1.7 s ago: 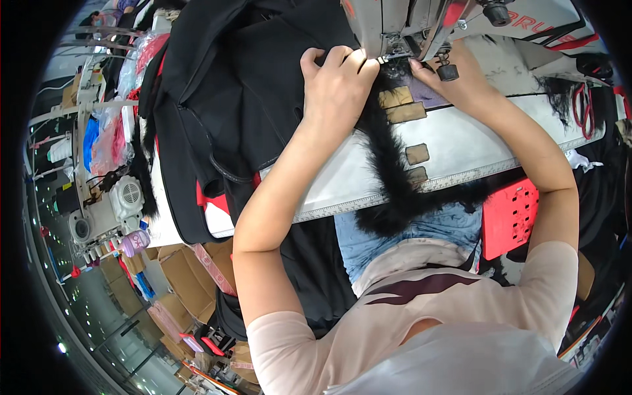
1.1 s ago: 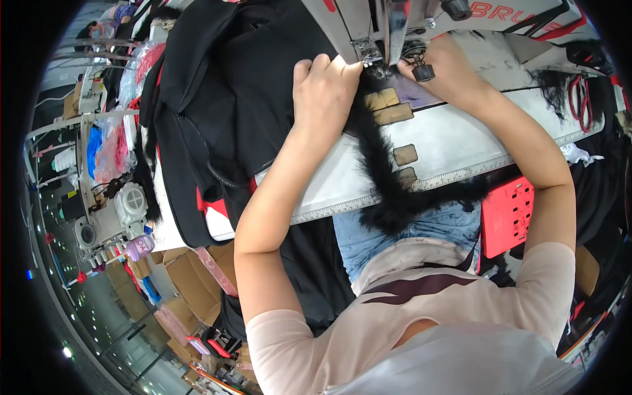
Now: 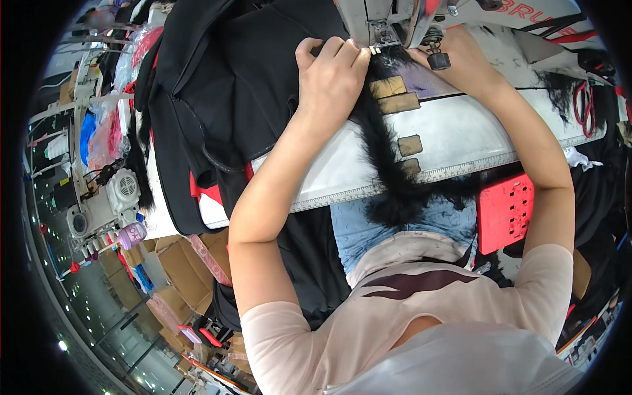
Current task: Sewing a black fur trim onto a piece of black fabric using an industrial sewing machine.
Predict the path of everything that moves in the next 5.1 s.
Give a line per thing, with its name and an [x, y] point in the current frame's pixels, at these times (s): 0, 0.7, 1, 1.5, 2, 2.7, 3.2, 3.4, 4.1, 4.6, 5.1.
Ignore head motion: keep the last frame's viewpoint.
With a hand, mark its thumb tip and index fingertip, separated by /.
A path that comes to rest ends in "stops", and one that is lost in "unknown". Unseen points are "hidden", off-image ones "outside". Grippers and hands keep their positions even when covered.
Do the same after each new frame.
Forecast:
black fabric garment: [245, 84] [242, 80] [251, 79] [245, 42] [259, 37] stops
black fur trim strip: [384, 158] [387, 156] [392, 162] [396, 149] [403, 161] [342, 151] [358, 156] [360, 167] [352, 162] [354, 161] [355, 155]
left hand: [359, 63]/[365, 55] [361, 58]/[364, 52] [368, 87]/[372, 69] [316, 25]/[320, 13] [399, 126]/[398, 94] [320, 85]/[341, 68] [351, 83]/[334, 78] [389, 97]/[381, 77] [363, 93]/[366, 82] [373, 82]/[369, 77] [360, 59]/[363, 54]
right hand: [407, 52]/[425, 48] [413, 49]/[424, 40] [442, 53]/[436, 35] [438, 61]/[418, 54] [429, 64]/[401, 58] [427, 63]/[405, 58] [422, 63]/[405, 56] [420, 64]/[405, 53] [415, 61]/[414, 53] [413, 66]/[410, 53] [406, 50]/[423, 44]

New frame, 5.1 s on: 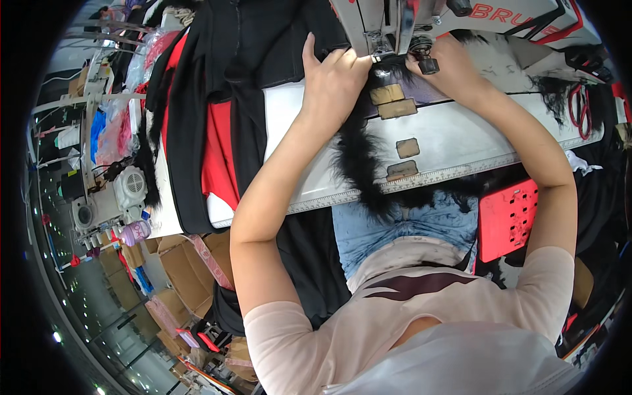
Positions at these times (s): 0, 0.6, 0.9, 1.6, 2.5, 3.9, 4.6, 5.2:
black fur trim strip: [357, 160] [357, 159] [360, 157] [357, 156] [361, 159] [369, 160] stops
left hand: [362, 70]/[365, 65] [363, 69]/[366, 64] [364, 65]/[365, 60] [372, 81]/[374, 71] [369, 82]/[369, 78] [363, 65]/[358, 64] [360, 63]/[357, 55] [324, 92]/[340, 76]
right hand: [405, 60]/[420, 55] [411, 64]/[414, 50] [412, 61]/[414, 47] [429, 68]/[430, 53] [411, 78]/[398, 66] [416, 62]/[428, 59] [406, 57]/[418, 51] [407, 60]/[419, 54]

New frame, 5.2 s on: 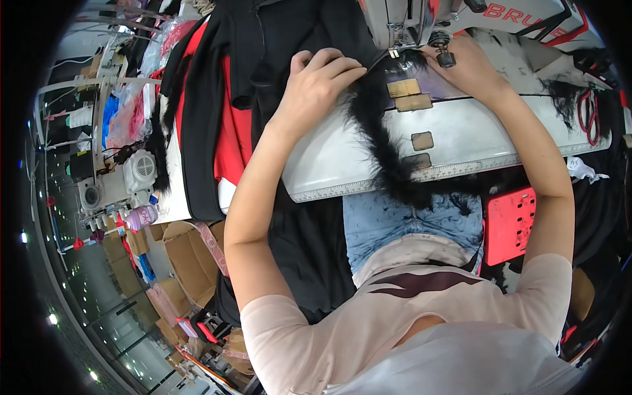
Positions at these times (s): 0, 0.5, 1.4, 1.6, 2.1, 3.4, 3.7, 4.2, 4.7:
black fabric garment: [286, 44] [289, 43] [291, 50] [292, 52] [294, 50] [295, 49] stops
black fur trim strip: [383, 153] [387, 149] [386, 150] [388, 149] [393, 150] [395, 148] [395, 148] [397, 145] [391, 147]
left hand: [342, 84]/[358, 70] [362, 68]/[368, 56] [377, 76]/[384, 59] [377, 75]/[384, 62] [376, 67]/[382, 57] [379, 65]/[382, 61] [380, 65]/[381, 62] [378, 64]/[381, 57] [381, 71]/[389, 60]
right hand: [424, 58]/[436, 53] [452, 54]/[449, 46] [421, 67]/[412, 57] [430, 67]/[418, 58] [426, 61]/[431, 54] [432, 62]/[441, 60] [429, 62]/[443, 63] [427, 57]/[432, 54] [439, 67]/[435, 55]

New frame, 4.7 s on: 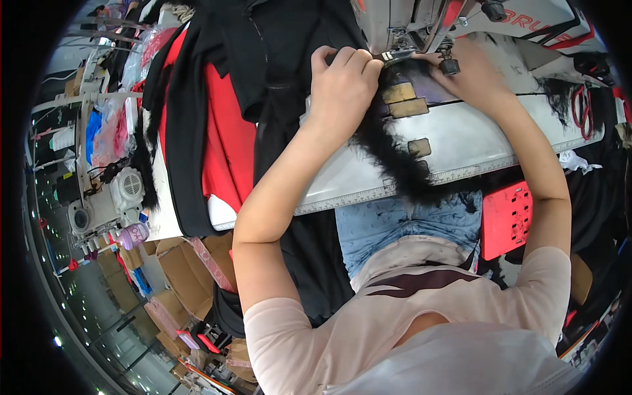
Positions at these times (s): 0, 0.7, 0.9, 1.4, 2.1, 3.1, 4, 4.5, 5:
black fabric garment: [284, 57] [292, 69] [283, 69] [282, 64] [286, 56] [283, 56] [281, 44] [292, 51] [294, 57]
black fur trim strip: [385, 153] [389, 166] [378, 164] [343, 187] [372, 159] [372, 162] [370, 155] [368, 161] [365, 161]
left hand: [372, 74]/[380, 62] [380, 96]/[383, 67] [345, 106]/[354, 76] [365, 97]/[371, 74] [376, 74]/[380, 65] [374, 66]/[369, 58] [358, 69]/[362, 57] [373, 80]/[380, 68] [380, 75]/[378, 71]
right hand: [432, 67]/[428, 55] [428, 78]/[398, 66] [428, 74]/[405, 63] [417, 75]/[411, 63] [417, 61]/[419, 50] [414, 59]/[422, 54] [410, 54]/[422, 47] [441, 75]/[429, 57] [427, 75]/[412, 63]

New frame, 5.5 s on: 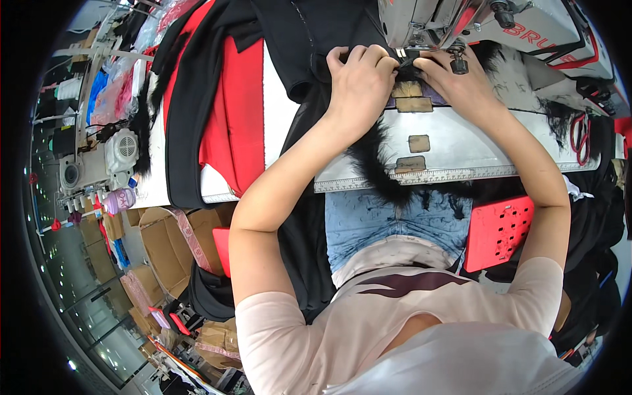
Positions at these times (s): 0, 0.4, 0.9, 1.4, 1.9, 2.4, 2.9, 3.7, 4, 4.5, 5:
black fabric garment: [314, 41] [312, 37] [306, 31] [304, 31] [306, 33] [306, 32] [299, 38] [298, 30] [314, 32] [311, 38] [308, 37]
black fur trim strip: [367, 152] [368, 152] [370, 147] [370, 149] [373, 146] [375, 147] [326, 131] [361, 150] [373, 154] [374, 153] [376, 148]
left hand: [391, 73]/[393, 65] [385, 73]/[392, 64] [382, 61]/[385, 55] [386, 62]/[387, 53] [382, 64]/[387, 59] [375, 67]/[381, 54] [222, 113]/[219, 77] [368, 72]/[370, 57] [386, 81]/[394, 70] [393, 68]/[389, 61] [383, 80]/[391, 59]
right hand: [423, 75]/[420, 61] [420, 74]/[424, 57] [421, 65]/[428, 57] [426, 66]/[426, 55] [423, 62]/[426, 51] [421, 60]/[425, 52] [419, 58]/[425, 48] [421, 56]/[425, 45] [447, 74]/[446, 57] [432, 80]/[416, 68] [433, 83]/[407, 67]

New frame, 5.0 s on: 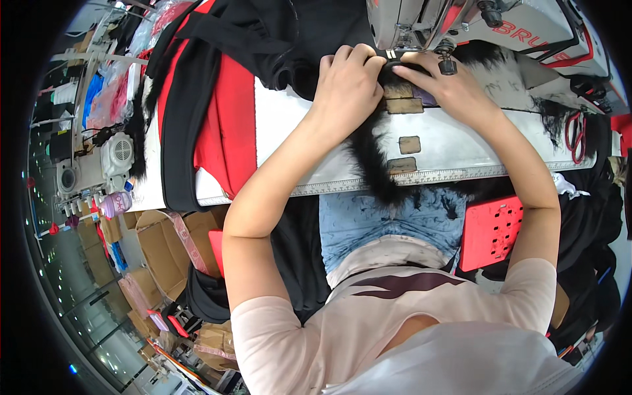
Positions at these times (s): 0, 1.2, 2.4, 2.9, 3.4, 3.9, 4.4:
black fabric garment: [298, 39] [300, 29] [298, 26] [301, 31] [306, 37] stops
black fur trim strip: [367, 150] [372, 146] [382, 145] [377, 145] [371, 132] [311, 139] [257, 132]
left hand: [374, 82]/[382, 60] [370, 67]/[374, 60] [373, 60]/[374, 59] [380, 77]/[379, 70] [343, 95]/[351, 77] [296, 149]/[300, 141] [209, 169]/[207, 163]
right hand: [425, 83]/[398, 68] [414, 63]/[419, 55] [409, 59]/[421, 56] [419, 72]/[424, 63] [421, 76]/[413, 62] stops

